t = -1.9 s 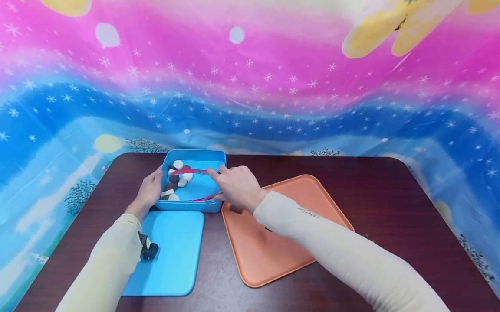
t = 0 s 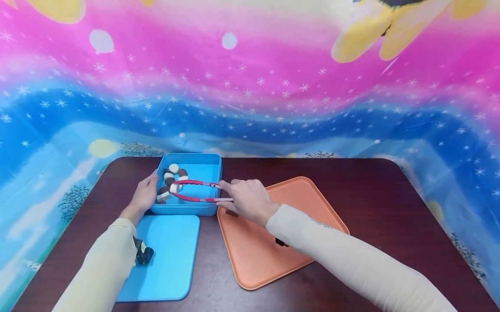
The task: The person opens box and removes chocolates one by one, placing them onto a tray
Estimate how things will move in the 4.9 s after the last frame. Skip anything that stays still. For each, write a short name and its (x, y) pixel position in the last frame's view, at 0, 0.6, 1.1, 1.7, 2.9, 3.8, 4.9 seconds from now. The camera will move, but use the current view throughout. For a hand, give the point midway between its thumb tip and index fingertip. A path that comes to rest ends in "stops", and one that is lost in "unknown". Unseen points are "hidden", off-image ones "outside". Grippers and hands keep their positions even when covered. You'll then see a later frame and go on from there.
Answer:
red-tipped metal tongs: (207, 192) (217, 191) (227, 193) (240, 196) (271, 207) (283, 215) (284, 212)
white heart-shaped chocolate: (174, 188) (183, 184) (193, 184) (206, 184) (238, 194) (255, 206) (255, 207)
right hand: (220, 196) (230, 196) (239, 197) (253, 201) (284, 212) (293, 220) (295, 217)

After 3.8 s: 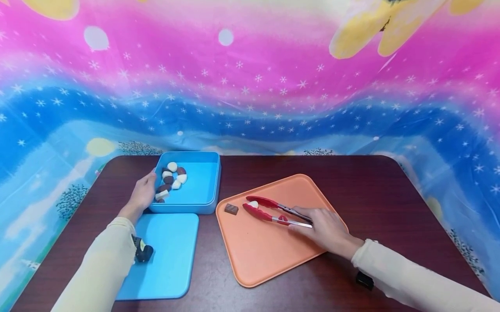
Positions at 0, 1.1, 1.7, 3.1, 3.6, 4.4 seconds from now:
red-tipped metal tongs: (281, 213) (282, 210) (272, 199) (234, 181) (221, 180) (207, 184)
right hand: (291, 218) (293, 214) (282, 206) (245, 186) (230, 182) (213, 185)

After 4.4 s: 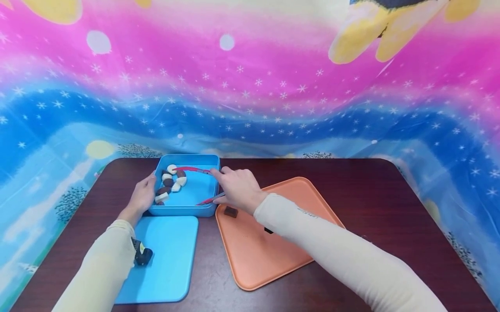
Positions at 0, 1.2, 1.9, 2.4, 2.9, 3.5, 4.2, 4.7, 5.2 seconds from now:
red-tipped metal tongs: (207, 186) (189, 196) (189, 193) (187, 196) (194, 194) (211, 188) (230, 187) (247, 195) (265, 202)
white rectangular chocolate: (161, 197) (161, 197) (161, 197) (160, 194) (164, 188) (178, 179) (194, 174) (211, 179) (228, 186)
right hand: (213, 188) (197, 198) (198, 196) (200, 202) (206, 198) (224, 195) (243, 195) (258, 203) (279, 210)

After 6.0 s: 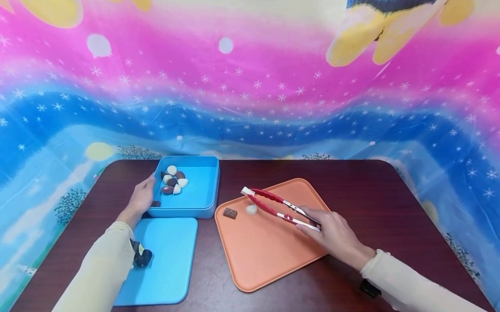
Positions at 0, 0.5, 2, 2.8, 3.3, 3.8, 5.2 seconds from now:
red-tipped metal tongs: (285, 210) (295, 212) (275, 205) (231, 178) (212, 184) (202, 189) (188, 193)
white rectangular chocolate: (248, 192) (260, 194) (268, 195) stops
right hand: (300, 218) (312, 221) (286, 212) (245, 181) (220, 184) (206, 190) (194, 195)

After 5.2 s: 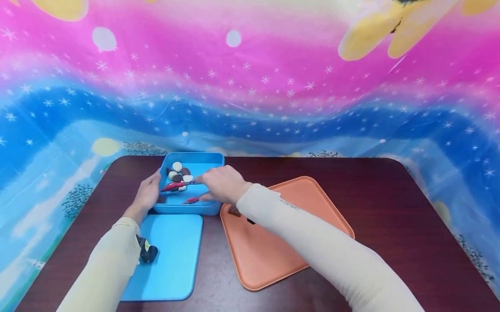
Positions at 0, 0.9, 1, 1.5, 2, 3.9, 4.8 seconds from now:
red-tipped metal tongs: (194, 191) (194, 192) (194, 192) (192, 192) (188, 195) (222, 191) (263, 206)
brown rectangular chocolate: (162, 199) (162, 199) (162, 199) (162, 199) (163, 196) (182, 176) (227, 191)
right hand: (199, 192) (203, 192) (203, 192) (202, 193) (197, 198) (236, 197) (275, 211)

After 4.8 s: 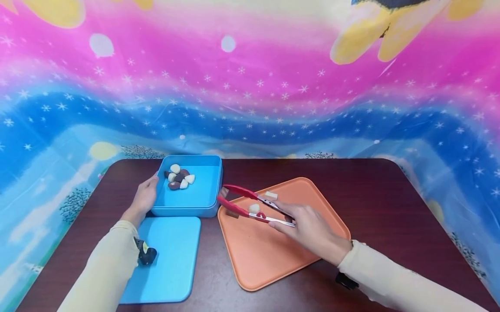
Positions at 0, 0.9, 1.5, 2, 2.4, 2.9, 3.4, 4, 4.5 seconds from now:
red-tipped metal tongs: (259, 207) (282, 217) (296, 221) (304, 225) (306, 225) (305, 227) (305, 231) (302, 220) (295, 214)
brown rectangular chocolate: (223, 192) (245, 201) (258, 202) (267, 206) (270, 208) stops
right hand: (271, 212) (294, 223) (309, 226) (317, 230) (318, 232) (317, 233) (316, 236) (317, 228) (307, 222)

